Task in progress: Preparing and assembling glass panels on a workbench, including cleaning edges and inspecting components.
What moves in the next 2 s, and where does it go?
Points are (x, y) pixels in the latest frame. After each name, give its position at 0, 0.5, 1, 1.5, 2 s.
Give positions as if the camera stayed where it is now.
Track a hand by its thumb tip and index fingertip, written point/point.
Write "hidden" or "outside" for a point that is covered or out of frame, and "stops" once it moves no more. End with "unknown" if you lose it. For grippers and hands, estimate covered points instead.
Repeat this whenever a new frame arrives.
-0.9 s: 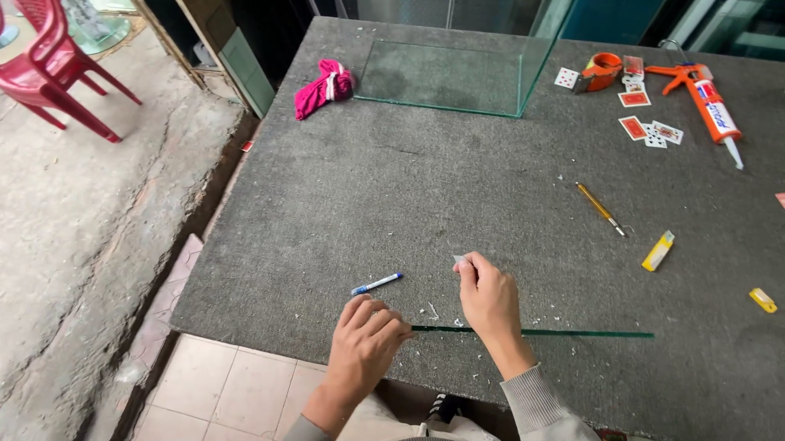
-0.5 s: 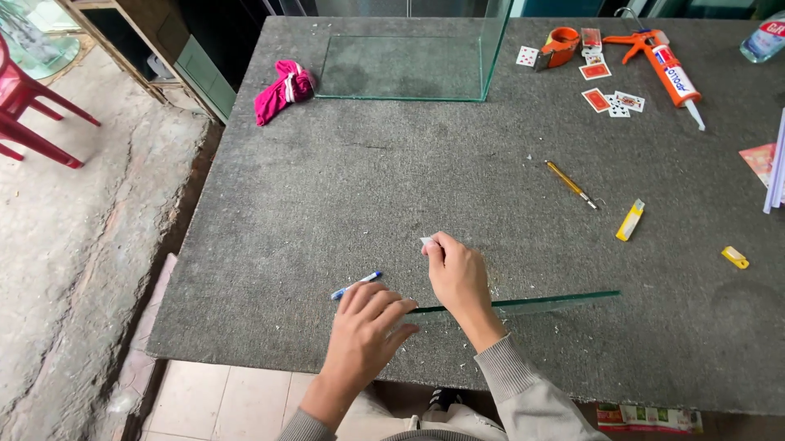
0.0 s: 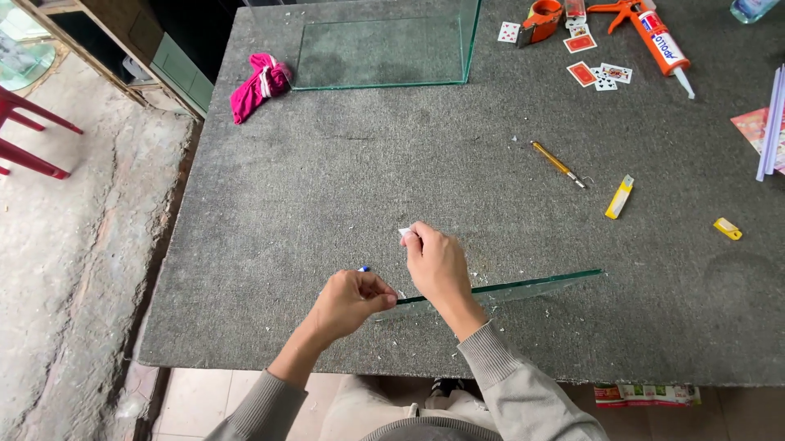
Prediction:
narrow green-edged glass panel: (481, 292) (484, 293) (472, 282) (455, 271) (447, 267)
small razor blade: (406, 233) (406, 232) (413, 215) (416, 275) (399, 278)
left hand: (395, 302)/(395, 301) (408, 307)/(397, 306) (367, 305)/(367, 283) (359, 298)/(365, 283) (355, 295)/(362, 283)
right hand: (409, 231)/(404, 248) (411, 232)/(406, 246) (415, 214)/(409, 223) (418, 277)/(421, 293) (393, 283)/(390, 299)

